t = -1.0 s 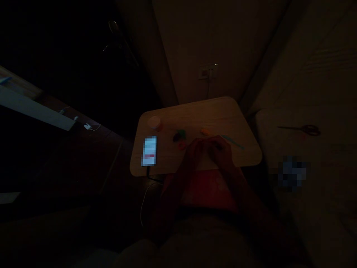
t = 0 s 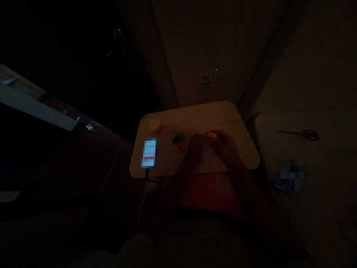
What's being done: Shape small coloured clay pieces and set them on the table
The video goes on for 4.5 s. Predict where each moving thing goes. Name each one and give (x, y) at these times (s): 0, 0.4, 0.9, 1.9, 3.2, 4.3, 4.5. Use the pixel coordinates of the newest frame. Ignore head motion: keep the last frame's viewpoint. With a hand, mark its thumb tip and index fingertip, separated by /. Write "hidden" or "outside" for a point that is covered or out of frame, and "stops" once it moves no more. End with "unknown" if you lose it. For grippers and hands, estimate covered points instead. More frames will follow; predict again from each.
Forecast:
orange clay piece: (213, 136) (211, 140) (206, 140) (207, 143) (207, 149) (205, 146) (202, 145)
left hand: (200, 144)/(208, 141) (207, 145)/(208, 136) (207, 142)/(205, 139) (206, 141)/(205, 146) (210, 151)/(209, 154) (205, 148)/(206, 151) (203, 144)/(202, 148)
right hand: (211, 137)/(211, 133) (211, 140)/(210, 141) (208, 145)/(207, 141) (208, 144)/(210, 151) (209, 144)/(212, 153) (208, 145)/(210, 155) (208, 146)/(208, 152)

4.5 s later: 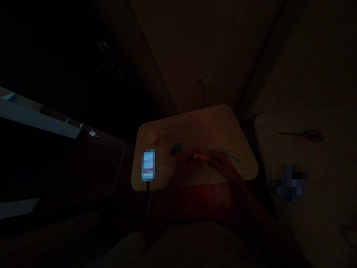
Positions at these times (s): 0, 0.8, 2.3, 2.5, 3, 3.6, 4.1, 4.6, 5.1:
orange clay piece: (200, 157) (148, 136) (143, 131) (181, 143) (210, 153) (209, 159) stops
left hand: (202, 156)/(201, 158) (150, 135)/(146, 134) (146, 131)/(144, 130) (180, 142)/(177, 141) (208, 154)/(204, 151) (207, 158)/(207, 156) (208, 159)/(202, 151) (207, 160)/(202, 153) (210, 162)/(204, 153)
right hand: (206, 158)/(207, 162) (207, 155)/(208, 160) (206, 154)/(208, 159) (207, 155)/(207, 156) (210, 156)/(210, 153) (209, 166)/(212, 159) (208, 166)/(210, 156) (210, 164)/(209, 156) (208, 163)/(208, 156)

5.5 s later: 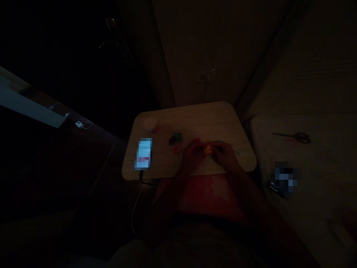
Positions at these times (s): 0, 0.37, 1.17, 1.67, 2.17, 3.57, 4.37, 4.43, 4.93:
left hand: (209, 153)/(205, 147) (205, 148)/(200, 141) (208, 152)/(202, 146) (208, 152)/(204, 149) (207, 150)/(204, 148) (207, 149)/(205, 147) (208, 152)/(207, 147) (209, 151)/(208, 146) (210, 150)/(209, 149)

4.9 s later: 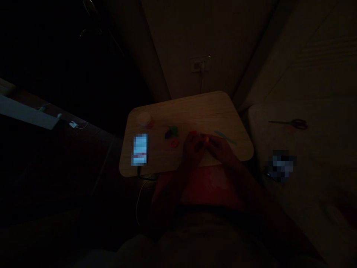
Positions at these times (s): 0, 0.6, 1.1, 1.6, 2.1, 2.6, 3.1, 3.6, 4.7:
orange clay piece: (206, 139) (206, 143) (206, 142) (204, 146) (202, 146) (202, 150) (200, 147) (200, 143) (198, 142)
left hand: (207, 142)/(206, 141) (206, 143)/(206, 140) (204, 145)/(206, 140) (201, 148)/(205, 147) (202, 149)/(201, 149) (201, 153)/(202, 151) (199, 150)/(197, 152) (200, 142)/(199, 151) (198, 141)/(197, 147)
right hand: (203, 143)/(199, 136) (202, 145)/(204, 133) (206, 147)/(201, 140) (205, 148)/(200, 146) (204, 147)/(199, 146) (203, 152)/(201, 152) (198, 149)/(197, 152) (201, 144)/(200, 146) (197, 143)/(197, 146)

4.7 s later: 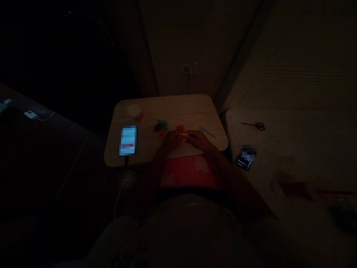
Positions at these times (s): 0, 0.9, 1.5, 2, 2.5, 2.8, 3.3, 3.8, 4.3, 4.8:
left hand: (184, 136)/(183, 142) (184, 134)/(185, 136) (187, 136)/(186, 140) (184, 136)/(184, 141) (186, 135)/(185, 138) (185, 136)/(185, 138) (183, 135)/(182, 133) (182, 136)/(179, 136) (184, 136)/(182, 135) (183, 134)/(179, 134)
right hand: (183, 136)/(183, 141) (185, 132)/(183, 136) (183, 136)/(183, 138) (184, 135)/(183, 138) (185, 134)/(185, 137) (183, 135)/(186, 139) (185, 135)/(187, 134) (183, 137)/(184, 136) stops

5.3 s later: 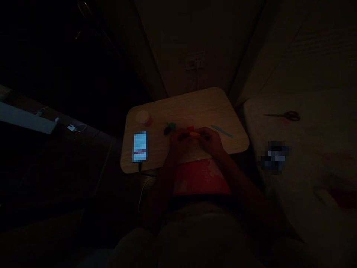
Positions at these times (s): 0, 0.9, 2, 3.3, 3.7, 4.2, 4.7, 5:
orange clay piece: (195, 135) (195, 138) (195, 143) (191, 137) (191, 133) (194, 135) stops

